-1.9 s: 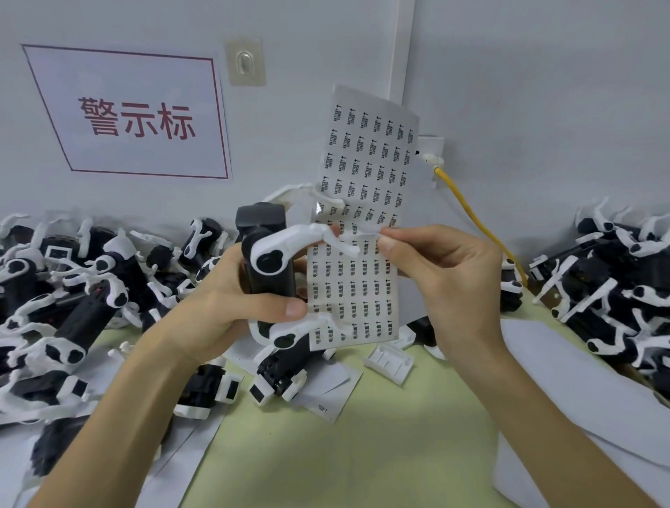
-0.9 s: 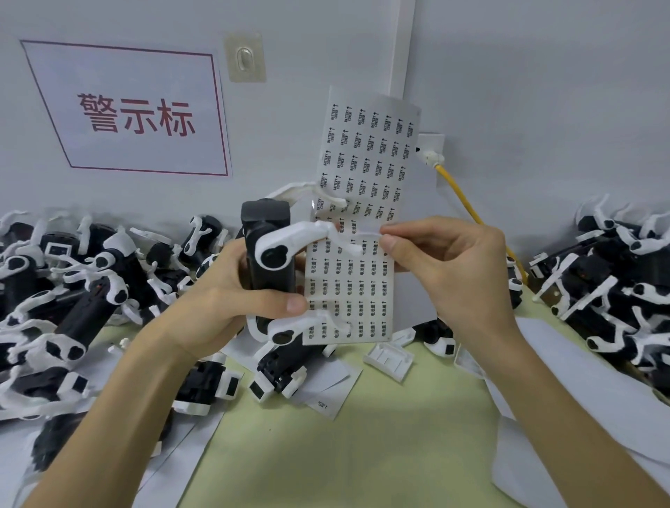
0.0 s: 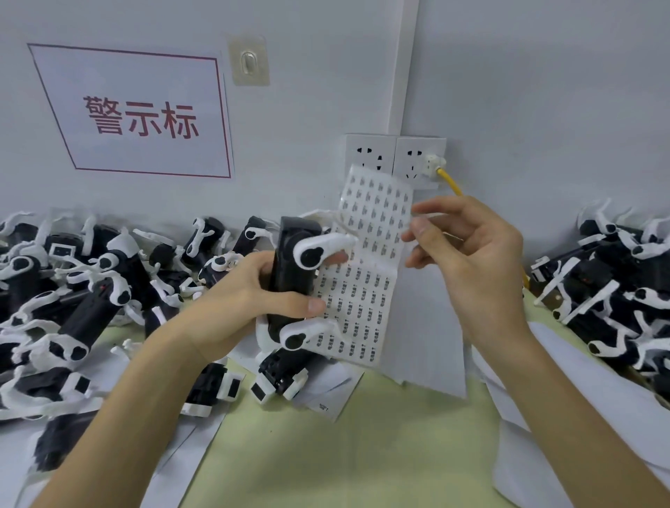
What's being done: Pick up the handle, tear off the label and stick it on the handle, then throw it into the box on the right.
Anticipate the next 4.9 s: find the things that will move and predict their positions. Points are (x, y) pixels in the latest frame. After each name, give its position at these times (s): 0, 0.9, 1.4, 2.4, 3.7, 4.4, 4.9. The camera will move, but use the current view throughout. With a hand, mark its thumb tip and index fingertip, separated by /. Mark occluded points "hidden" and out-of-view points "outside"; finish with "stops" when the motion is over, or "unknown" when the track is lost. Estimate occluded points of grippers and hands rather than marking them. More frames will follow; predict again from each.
black and white robot-dog-shaped handle: (292, 281) (302, 278) (299, 276) (327, 274) (334, 277) (335, 274) (348, 282)
folded sheet of labels: (375, 272) (378, 339) stops
small white label: (415, 217) (384, 237) (381, 239) (353, 254) (358, 261) stops
left hand: (323, 309)/(343, 270) (333, 303)/(365, 260) (331, 296)/(362, 255) (361, 282)/(364, 274) (374, 295)/(362, 260) (376, 301)/(360, 260) (386, 308)/(391, 280)
right hand: (415, 221)/(414, 211) (383, 241)/(389, 220) (379, 242)/(384, 241) (352, 252)/(353, 261) (355, 255)/(357, 263) (358, 260)/(369, 274) (362, 254)/(366, 271)

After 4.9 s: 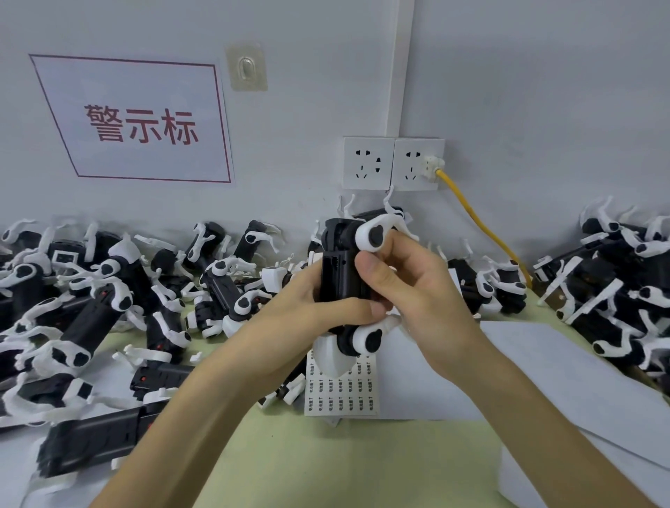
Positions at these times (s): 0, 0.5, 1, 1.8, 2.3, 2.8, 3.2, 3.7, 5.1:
black and white robot-dog-shaped handle: (345, 285) (347, 287) (348, 289) (311, 274) (347, 338) (413, 258) hidden hidden hidden
black and white robot-dog-shaped handle: (276, 282) (276, 282) (276, 282) (276, 282) (276, 282) (276, 282) (276, 282) (276, 282) (250, 270)
folded sheet of labels: (381, 358) (381, 358) (381, 358) (381, 358) (381, 358) (381, 358) (381, 358) (381, 358) (373, 322)
left hand: (383, 311)/(389, 283) (380, 323)/(382, 297) (383, 322)/(386, 296) (320, 239)/(340, 258) unknown
right hand: (359, 257)/(364, 274) (367, 262)/(380, 281) (363, 276)/(390, 288) (392, 258)/(398, 271) (402, 286)/(364, 270) (452, 233)/(432, 244) (557, 234)/(540, 224) (505, 228)/(492, 218) (384, 272)/(381, 249)

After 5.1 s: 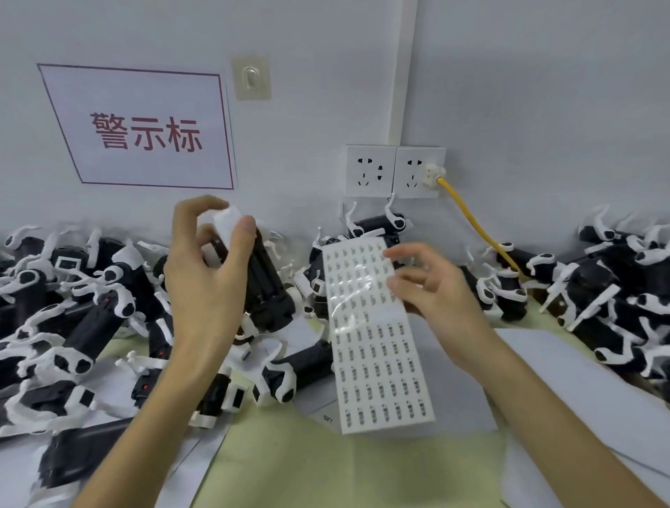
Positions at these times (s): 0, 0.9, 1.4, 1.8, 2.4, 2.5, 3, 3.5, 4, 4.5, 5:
black and white robot-dog-shaped handle: (256, 278) (296, 380) (286, 377) (284, 379) (280, 385) (280, 386) (274, 382) (272, 385) (277, 384) (294, 396) (298, 395)
folded sheet of labels: (379, 330) (383, 301) (366, 293) (364, 297) (370, 300) (370, 299) (364, 287) (368, 294) (364, 285) (366, 297) (368, 290)
left hand: (245, 219)/(227, 210) (369, 309)/(375, 307) (342, 293)/(363, 289) (348, 298)/(368, 288) (351, 300)/(380, 295) (351, 298)/(380, 293) (337, 284)/(366, 285) (347, 293)/(370, 299) (346, 285)/(367, 289) (363, 307)/(385, 275) (355, 303)/(377, 278)
right hand: (388, 280)/(384, 256) (409, 239)/(404, 233) (384, 273)/(384, 238) (382, 276)/(385, 255) (391, 258)/(388, 260) (397, 253)/(395, 256) (387, 272)/(388, 243) (388, 269)/(386, 250) (394, 252)/(400, 227) (381, 259)/(385, 231) (381, 261)/(387, 250)

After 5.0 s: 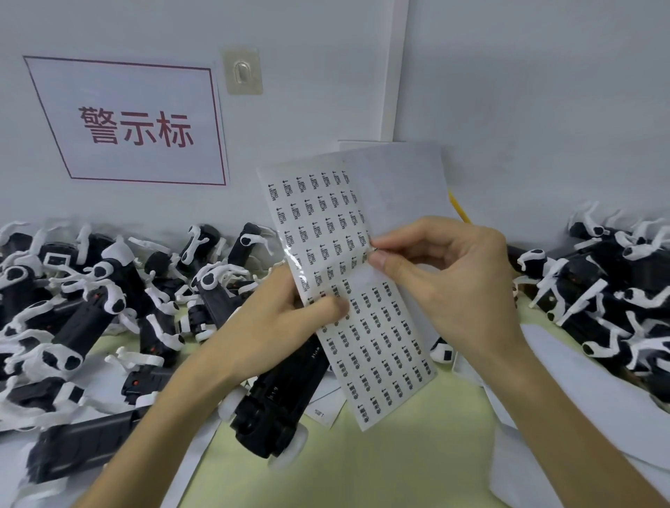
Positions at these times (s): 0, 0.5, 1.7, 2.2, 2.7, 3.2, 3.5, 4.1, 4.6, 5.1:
black and white robot-dog-shaped handle: (285, 388) (286, 389) (233, 360) (277, 383) (296, 376) (296, 383) (267, 375) (287, 376) (298, 373) (309, 362)
folded sheet of labels: (354, 283) (354, 282) (419, 344) (384, 324) (390, 314) (399, 326) (402, 343) (420, 412) stops
small white label: hidden hidden hidden hidden hidden (373, 255) (395, 229) (371, 260) (383, 223) (389, 224)
left hand: (345, 297)/(366, 272) (347, 297)/(367, 277) (329, 271)/(330, 210) (355, 287)/(358, 309) (356, 270)/(375, 270) (360, 288)/(379, 292) (349, 286)/(351, 246) (366, 267)/(381, 268) (362, 268)/(387, 222) (360, 260)/(374, 217)
right hand: (370, 256)/(375, 245) (371, 250)/(380, 228) (407, 302)/(388, 247) (373, 268)/(371, 246) (360, 259)/(361, 248) (385, 250)/(382, 260) (397, 230)/(396, 216) (375, 265)/(364, 218) (386, 228)/(379, 226) (393, 231)/(389, 235)

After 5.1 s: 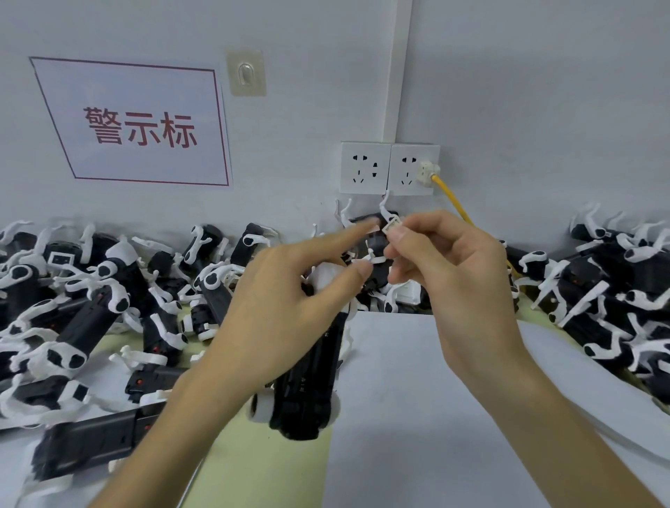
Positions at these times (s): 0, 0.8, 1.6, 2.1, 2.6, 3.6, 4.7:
black and white robot-dog-shaped handle: (312, 361) (343, 231) (323, 262) (337, 267) (340, 270) (341, 268) (314, 279)
small white label: (393, 225) (438, 163) (355, 247) (365, 248) (363, 253) (363, 251) hidden
left hand: (364, 261)/(377, 218) (306, 233)/(310, 235) (369, 276)/(333, 224) (381, 289)/(338, 219) (387, 291)/(347, 221) (386, 293)/(351, 216) (325, 242)/(342, 260)
right hand: (396, 232)/(392, 236) (392, 224)/(433, 169) (366, 260)/(362, 260) (362, 247)/(365, 258) (362, 251)/(360, 259) (364, 249)/(360, 271) (359, 283)/(342, 282)

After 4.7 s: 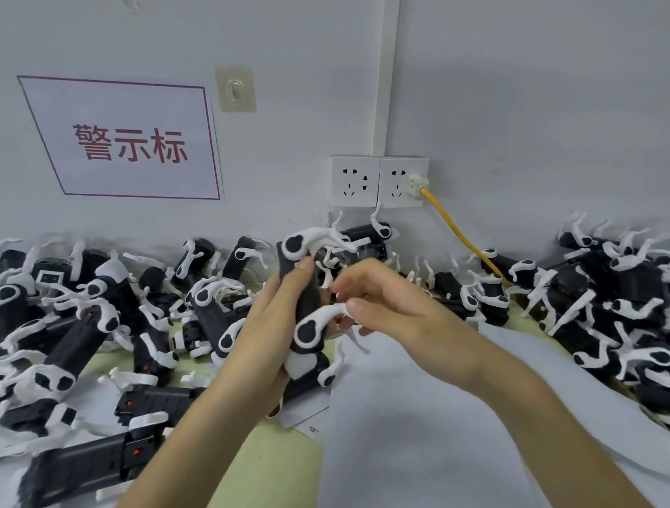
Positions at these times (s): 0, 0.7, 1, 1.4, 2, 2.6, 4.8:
black and white robot-dog-shaped handle: (304, 299) (354, 370) (351, 360) (591, 99) hidden hidden hidden
black and white robot-dog-shaped handle: (306, 379) (306, 379) (306, 379) (306, 379) (309, 360) (350, 305) (347, 350)
folded sheet of labels: (417, 429) (417, 429) (417, 429) (417, 429) (417, 429) (417, 429) (279, 255)
left hand: (314, 262)/(332, 278) (383, 347)/(387, 356) (355, 318)/(363, 324) (302, 355)/(299, 334) (305, 376)/(309, 352) (348, 329)/(359, 308) (327, 293)/(363, 289)
right hand: (348, 304)/(331, 303) (391, 285)/(358, 268) (386, 320)/(373, 320) (614, 191)/(523, 194) (495, 228)/(482, 223) (397, 277)/(380, 237) (303, 382)/(332, 354)

